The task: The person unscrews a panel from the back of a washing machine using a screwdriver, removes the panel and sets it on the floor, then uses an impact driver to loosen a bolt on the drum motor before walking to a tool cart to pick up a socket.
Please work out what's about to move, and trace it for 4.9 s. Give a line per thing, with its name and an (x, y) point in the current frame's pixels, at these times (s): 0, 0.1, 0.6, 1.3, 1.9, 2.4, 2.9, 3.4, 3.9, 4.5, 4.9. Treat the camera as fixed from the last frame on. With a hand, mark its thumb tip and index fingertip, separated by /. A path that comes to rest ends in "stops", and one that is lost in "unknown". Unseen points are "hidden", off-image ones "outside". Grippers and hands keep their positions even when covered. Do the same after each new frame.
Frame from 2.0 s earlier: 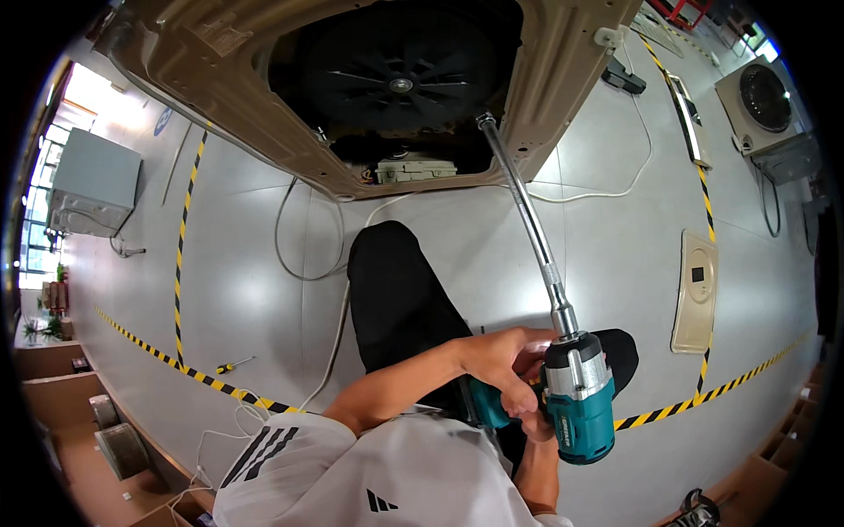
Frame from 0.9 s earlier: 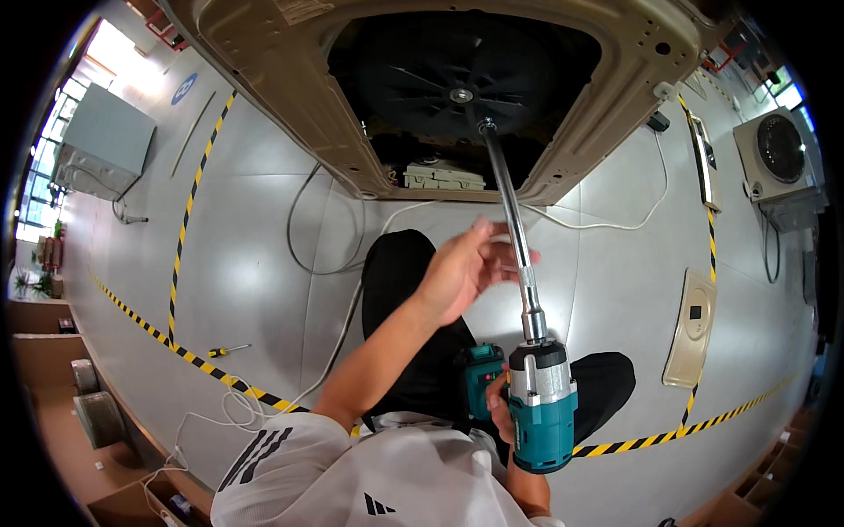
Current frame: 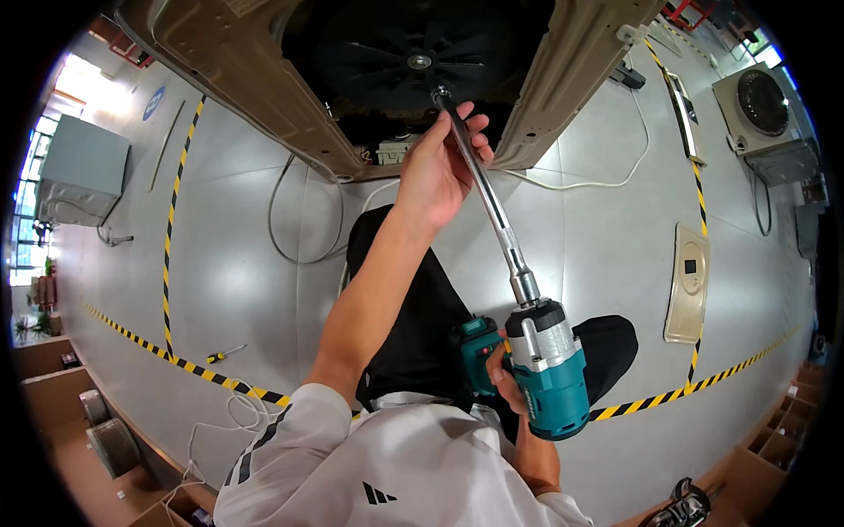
teal cordless impact wrench with extension bar: (543, 364) (531, 364) (480, 339) (481, 332) (487, 330) (484, 341) (615, 334) (656, 387) (673, 384) (666, 383) (673, 384)
left hand: (443, 113)/(469, 107) (432, 110)/(460, 105) (423, 100)/(450, 96) (428, 93)/(452, 97) (430, 90)/(451, 96) (429, 118)/(459, 120) (489, 125)/(527, 125) (609, 172)/(643, 182) (742, 213)/(727, 204) (375, 213)/(375, 209) (389, 338)/(370, 331)
right hand: (502, 365)/(505, 341) (481, 358)/(487, 336) (456, 342)/(456, 338) (447, 332)/(454, 313) (465, 332)/(470, 320) (489, 329)/(487, 318) (583, 357)/(578, 309) (603, 389)/(621, 351) (618, 392)/(629, 363) (643, 408)/(651, 374) (657, 400)/(654, 360)

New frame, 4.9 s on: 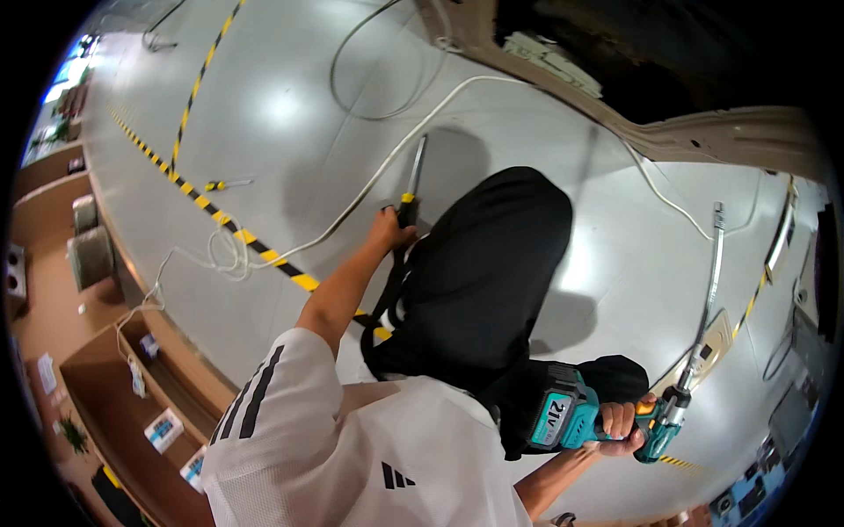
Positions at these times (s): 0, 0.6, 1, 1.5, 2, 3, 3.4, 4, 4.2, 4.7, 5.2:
teal cordless impact wrench with extension bar: (659, 424) (669, 438) (716, 504) hidden hidden hidden hidden hidden hidden hidden hidden
left hand: (408, 228)/(391, 212) (348, 254)/(355, 244) (351, 226)/(359, 226) (688, 175)/(679, 182) (751, 142)/(743, 143) unknown
right hand: (640, 430)/(655, 392) (649, 441)/(662, 407) (708, 498)/(717, 470) unknown

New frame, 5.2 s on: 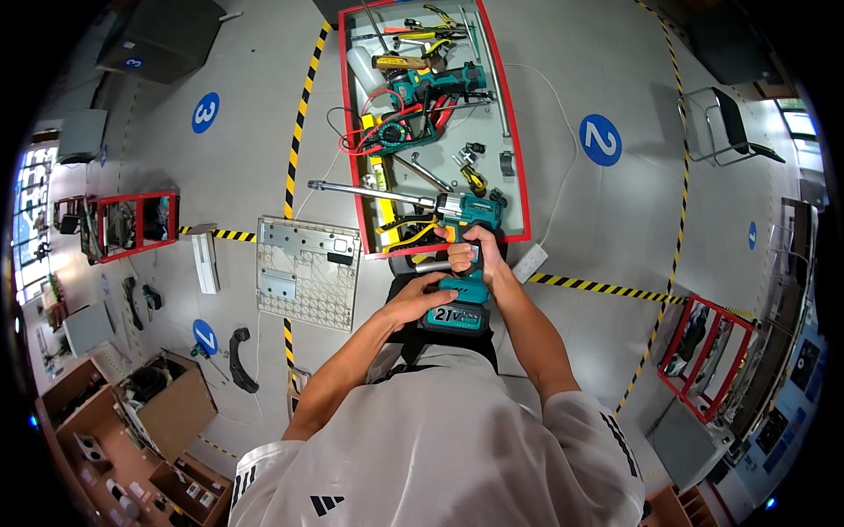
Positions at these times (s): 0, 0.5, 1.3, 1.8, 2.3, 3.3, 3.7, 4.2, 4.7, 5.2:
teal cordless impact wrench with extension bar: (471, 213) (464, 212) (469, 203) (470, 198) (464, 197) (472, 187) stops
chrome socket: (464, 157) (464, 157) (464, 157) (468, 155) (454, 149) (346, 262) (331, 286) (326, 288) (332, 273) (372, 264)
left hand: (455, 294)/(457, 283) (457, 281)/(458, 274) (468, 275)/(463, 265) (472, 275)/(453, 266) (466, 271)/(452, 264) (364, 270)/(357, 231) (350, 287)/(338, 242) (346, 285)/(337, 247) (356, 278)/(348, 236) (374, 270)/(372, 248)
right hand: (468, 234)/(438, 230) (457, 225)/(455, 248) (508, 204)/(505, 201) (472, 164)/(480, 161) (470, 153)/(462, 157) (391, 266)/(385, 238) (383, 282)/(381, 254) (379, 277)/(362, 269) (382, 267)/(355, 274) (398, 263)/(395, 254)

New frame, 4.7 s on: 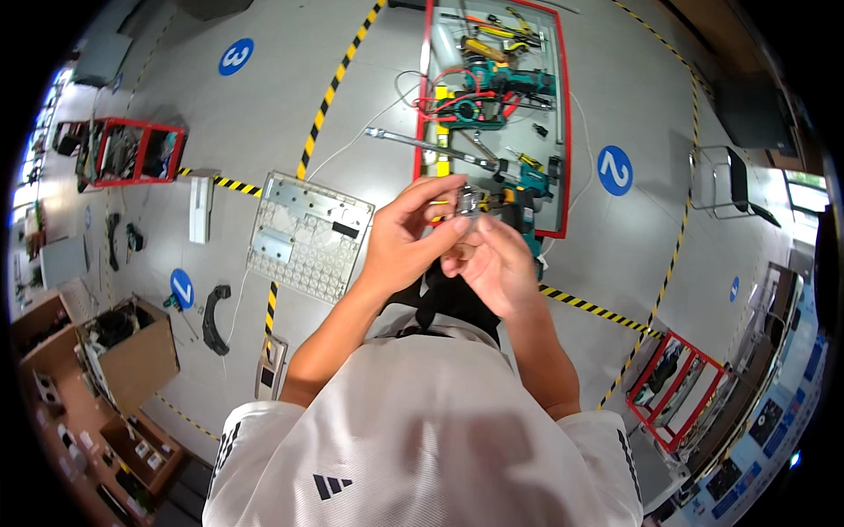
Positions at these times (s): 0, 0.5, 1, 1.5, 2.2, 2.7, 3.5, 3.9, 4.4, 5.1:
chrome socket: (468, 204) (457, 222) (464, 224) (462, 229) (455, 206) (472, 243) (487, 225) (485, 228) (511, 244) (508, 241)
short chrome socket: hidden hidden hidden hidden hidden hidden (430, 56) (428, 83) (445, 127) (467, 139)
left hand: (459, 224)/(460, 181) (451, 227)/(455, 205) (463, 230)/(466, 213) (447, 230)/(458, 217) (436, 89)/(436, 83) (451, 57)/(455, 52) (421, 49)/(426, 51) (420, 77)/(432, 77) (434, 115)/(447, 119) (463, 139)/(476, 120)
right hand: (490, 218)/(455, 220) (480, 224)/(472, 217) (479, 235)/(477, 215) (464, 234)/(466, 220) (456, 210)/(461, 205) (472, 243)/(477, 241) (496, 223)/(494, 221) (499, 224)/(491, 220) (526, 242)/(515, 236) (524, 241)/(515, 233)

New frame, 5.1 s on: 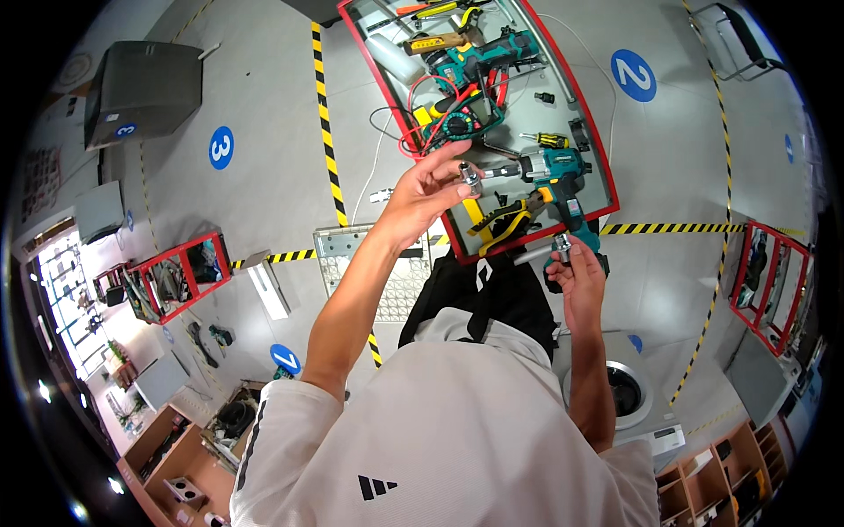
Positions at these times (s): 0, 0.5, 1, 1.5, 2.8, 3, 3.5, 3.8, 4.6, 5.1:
chrome socket: (562, 248) (570, 175) (558, 131) (544, 129) hidden hidden hidden hidden hidden hidden
left hand: (466, 184)/(470, 148) (506, 160)/(509, 145) (514, 153)/(517, 152) (497, 190)/(498, 179) (486, 332)/(488, 312) (507, 324)/(511, 307) (592, 299)/(587, 289) (673, 267)/(666, 265) (758, 223)/(751, 223) (784, 248)/(780, 246)
right hand: (577, 246)/(566, 236) (571, 180)/(574, 171) (550, 132)/(556, 124) (548, 131)/(548, 121) (523, 378)/(522, 378) (543, 369)/(539, 365) (585, 353)/(585, 351) (674, 339)/(670, 335) (711, 340)/(708, 337) (734, 336)/(731, 334)

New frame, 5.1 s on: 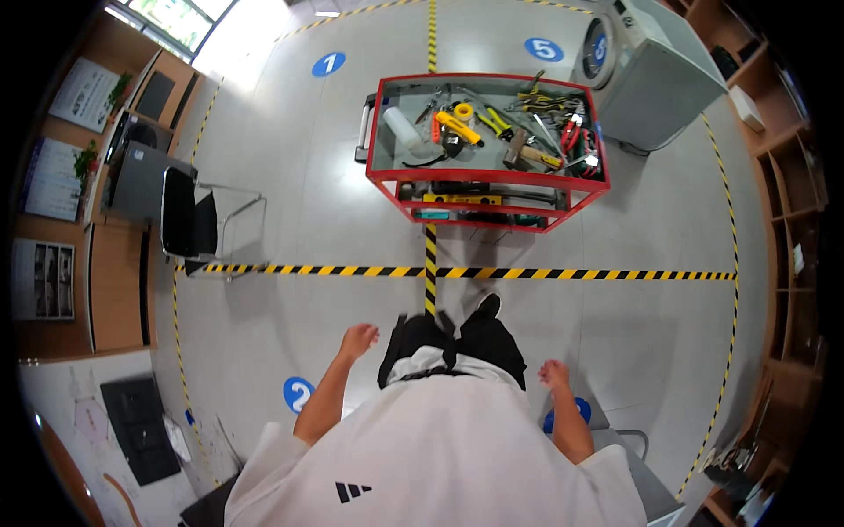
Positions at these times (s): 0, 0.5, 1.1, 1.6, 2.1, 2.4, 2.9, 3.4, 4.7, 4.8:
chrome socket with dark bit: (427, 111) (427, 111) (434, 114) (437, 103) (450, 99) (453, 99) (451, 126) (436, 135) (429, 117) (427, 113)
left hand: (375, 327)/(378, 331) (418, 181)/(417, 182) (432, 122)/(429, 117) (435, 101)/(439, 105) (443, 108)/(453, 103) (445, 113)/(455, 101) (435, 131)/(442, 125) (426, 142)/(432, 134) (418, 113)/(426, 117) (419, 112)/(427, 116)
right hand: (546, 359)/(545, 359) (559, 328)/(555, 332) (545, 287)/(542, 292) (536, 289)/(534, 295) (497, 152)/(502, 148) (452, 109)/(461, 98) (461, 138)/(462, 134) (450, 149)/(450, 142) (452, 128)/(444, 140) (452, 123)/(442, 139)

